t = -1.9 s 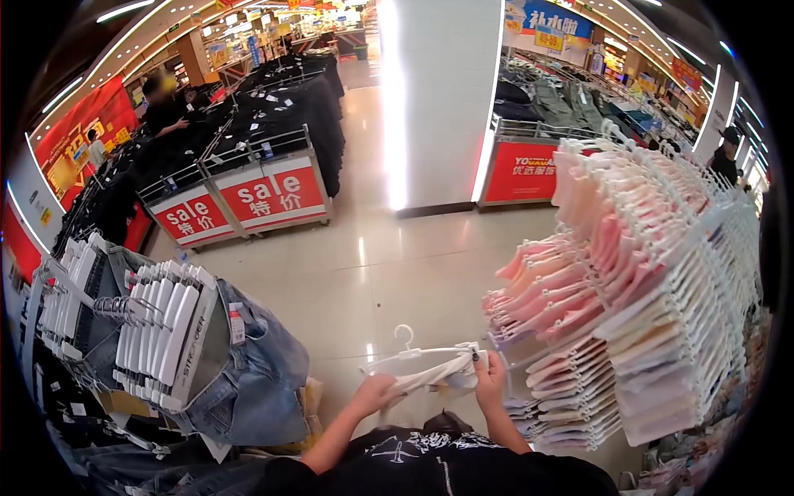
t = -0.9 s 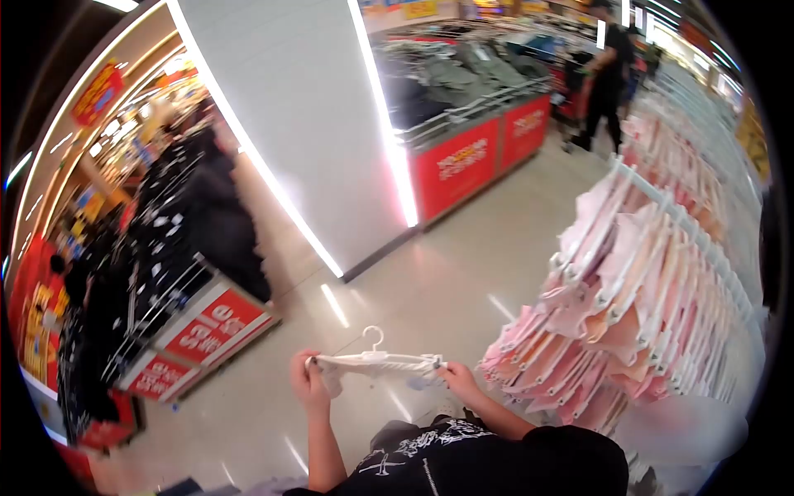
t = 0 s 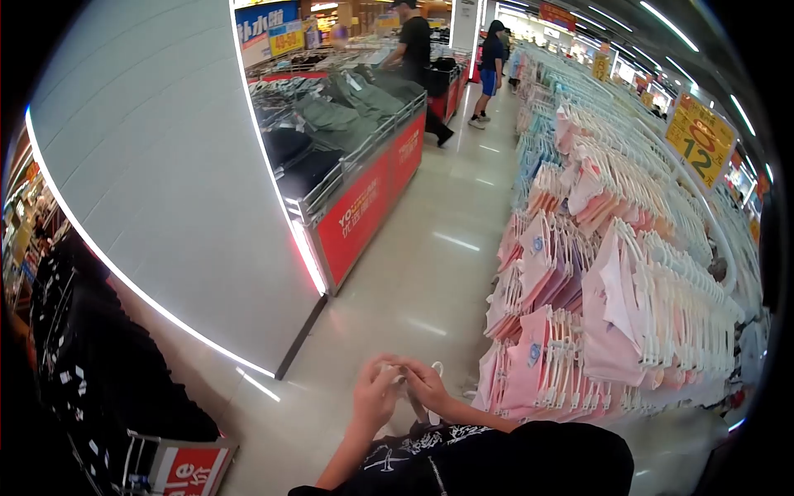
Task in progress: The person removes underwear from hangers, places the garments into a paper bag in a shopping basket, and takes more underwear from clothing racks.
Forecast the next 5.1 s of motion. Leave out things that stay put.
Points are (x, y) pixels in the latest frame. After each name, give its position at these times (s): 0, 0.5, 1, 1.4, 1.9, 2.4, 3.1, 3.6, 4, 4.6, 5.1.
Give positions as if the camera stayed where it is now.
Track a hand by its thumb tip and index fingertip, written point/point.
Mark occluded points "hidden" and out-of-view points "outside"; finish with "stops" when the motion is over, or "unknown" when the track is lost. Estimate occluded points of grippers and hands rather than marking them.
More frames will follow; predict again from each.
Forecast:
white underwear on a white clip hanger: (409, 397) (421, 305) (438, 224) (423, 179) (416, 146) (455, 118) (472, 109) (468, 94) (484, 93) (500, 91) (504, 85)
left hand: (396, 382)/(400, 371) (413, 286)/(417, 275) (432, 214)/(437, 208) (416, 166)/(417, 164) (413, 138)/(414, 135) (447, 111)/(449, 109) (469, 103)/(470, 103) (467, 92)/(467, 92) (483, 90)/(483, 90) (498, 88)/(498, 88) (504, 82)/(503, 83)
right hand: (402, 369)/(391, 364) (415, 280)/(411, 278) (437, 213)/(434, 215) (423, 167)/(423, 170) (422, 143)/(420, 145) (456, 115)/(455, 117) (475, 107)/(474, 108) (472, 93)/(471, 94) (486, 92)/(485, 92) (501, 89)/(500, 90) (506, 83)/(506, 85)

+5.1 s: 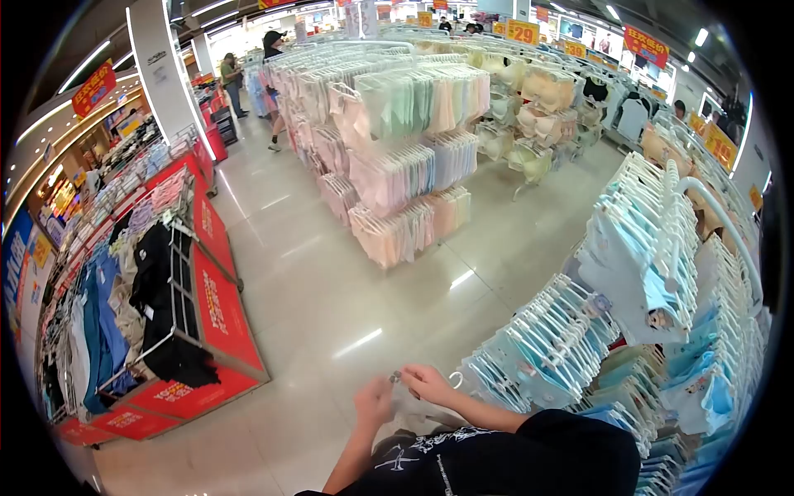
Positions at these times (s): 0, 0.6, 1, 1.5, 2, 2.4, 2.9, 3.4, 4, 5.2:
white underwear on a white clip hanger: (409, 407) (428, 239) (472, 178) (486, 166) (506, 167) (536, 165) (592, 178) (611, 182) (631, 187) (664, 222)
left hand: (389, 383)/(387, 382) (418, 222)/(412, 220) (421, 156)/(423, 156) (462, 150)/(463, 150) (480, 155)/(486, 160) (516, 151)/(519, 156) (581, 169)/(585, 170) (613, 181)/(616, 183) (633, 186)/(635, 189) (665, 220)/(664, 220)
right hand: (400, 376)/(398, 377) (451, 238)/(456, 231) (492, 216)/(505, 209) (520, 173)/(520, 173) (525, 170)/(534, 171) (557, 168)/(565, 168) (584, 173)/(594, 173) (613, 182)/(617, 186) (631, 188)/(639, 192) (693, 329)/(695, 332)

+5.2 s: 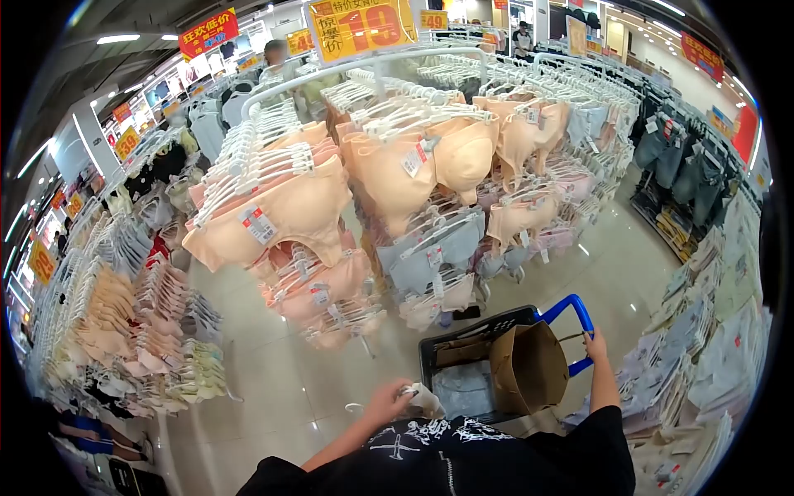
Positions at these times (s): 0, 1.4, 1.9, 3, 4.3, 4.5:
white underwear on a white clip hanger: (419, 399) (327, 407) (357, 399) (479, 379) (570, 258) (594, 252)
dark shopping basket with blue handle: (486, 370) (509, 370) (500, 371) (535, 360) (619, 265) (637, 260)
brown paper bag: (530, 367) (531, 389) (489, 387) (525, 361) (615, 255) (632, 249)
left hand: (415, 394)/(413, 385) (322, 409)/(322, 403) (362, 411)/(364, 405) (489, 382)/(489, 372) (593, 253)/(596, 246) (609, 248)/(611, 239)
right hand: (587, 334)/(591, 331) (565, 418)/(568, 417) (485, 416)/(494, 418) (492, 383)/(494, 381) (594, 256)/(597, 259) (613, 243)/(615, 245)

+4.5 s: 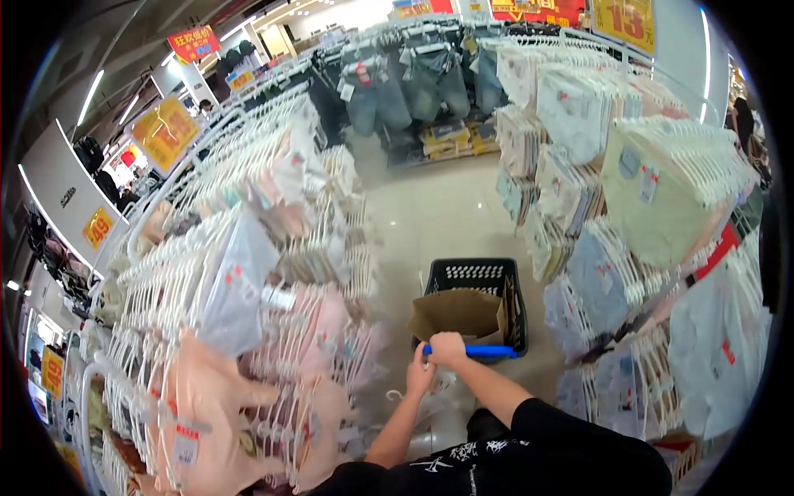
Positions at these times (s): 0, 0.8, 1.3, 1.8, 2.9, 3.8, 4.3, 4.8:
white underwear on a white clip hanger: (424, 391) (423, 257) (414, 211) (411, 172) (411, 123) (436, 102) (431, 101) (449, 132)
dark shopping basket with blue handle: (474, 305) (454, 196) (441, 163) (433, 136) (414, 104) (411, 104) (435, 173) (435, 173)
brown paper bag: (459, 317) (449, 202) (439, 169) (430, 140) (412, 107) (413, 121) (419, 134) (419, 134)
left hand: (434, 359)/(424, 343) (446, 232)/(437, 216) (441, 198)/(435, 184) (424, 165)/(418, 158) (426, 140)/(426, 142) (423, 109)/(426, 104) (414, 107)/(428, 111) (432, 132)/(437, 136)
right hand: (432, 357)/(437, 351) (443, 223)/(448, 220) (441, 186)/(447, 184) (430, 154)/(431, 154) (423, 121)/(420, 125) (439, 102)/(439, 103) (445, 89)/(446, 91) (459, 126)/(463, 128)

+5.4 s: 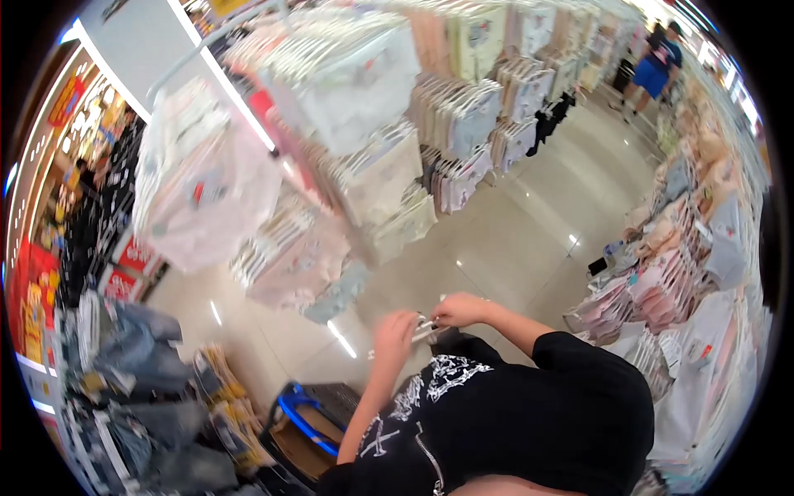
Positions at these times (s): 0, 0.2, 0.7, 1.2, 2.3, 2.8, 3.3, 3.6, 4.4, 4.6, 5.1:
white underwear on a white clip hanger: (419, 335) (433, 307) (452, 209) (422, 142) hidden hidden hidden hidden hidden hidden hidden
dark shopping basket with blue handle: (310, 432) (310, 432) (310, 432) (310, 432) (310, 432) (310, 432) (310, 432) (310, 432) (333, 416) (336, 419) (343, 400)
brown paper bag: (304, 444) (304, 444) (304, 444) (304, 444) (304, 444) (304, 444) (304, 444) (304, 444) (345, 431) (350, 427) (355, 414)
left hand: (416, 324)/(415, 316) (432, 298)/(431, 293) (422, 192)/(420, 192) (399, 133)/(394, 133) unknown
right hand: (439, 325)/(434, 322) (447, 300)/(443, 296) (497, 219)/(498, 211) (475, 284)/(476, 283) unknown

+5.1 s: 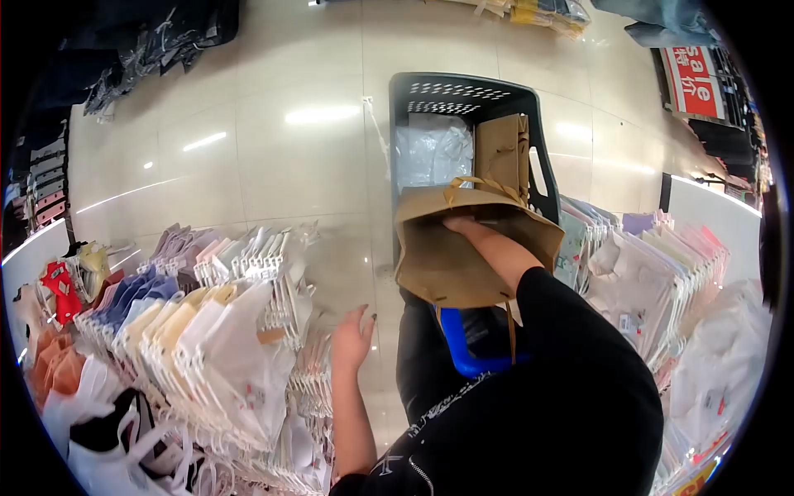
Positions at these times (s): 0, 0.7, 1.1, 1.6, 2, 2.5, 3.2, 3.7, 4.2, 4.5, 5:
white plastic clip hanger: (376, 130) (374, 147) (358, 160) (356, 261) (337, 306) (508, 438) (548, 455) (537, 460) (528, 448) (538, 469) outside
pale pink underwear: hidden hidden hidden (453, 236) (501, 488) outside outside outside outside outside outside
left hand: (373, 319)/(364, 307) (391, 158)/(381, 154) (363, 169)/(368, 171) (361, 276)/(363, 273) (359, 358)/(357, 350) (496, 495)/(508, 487) (532, 495)/(547, 484) outside/(536, 489) (518, 492)/(531, 481) outside outside
right hand: (437, 212)/(441, 193) (450, 221)/(460, 210) (450, 219)/(459, 210) (447, 226)/(452, 215) (524, 428)/(525, 416) (508, 495)/(510, 494) (549, 487)/(550, 485) outside outside outside outside

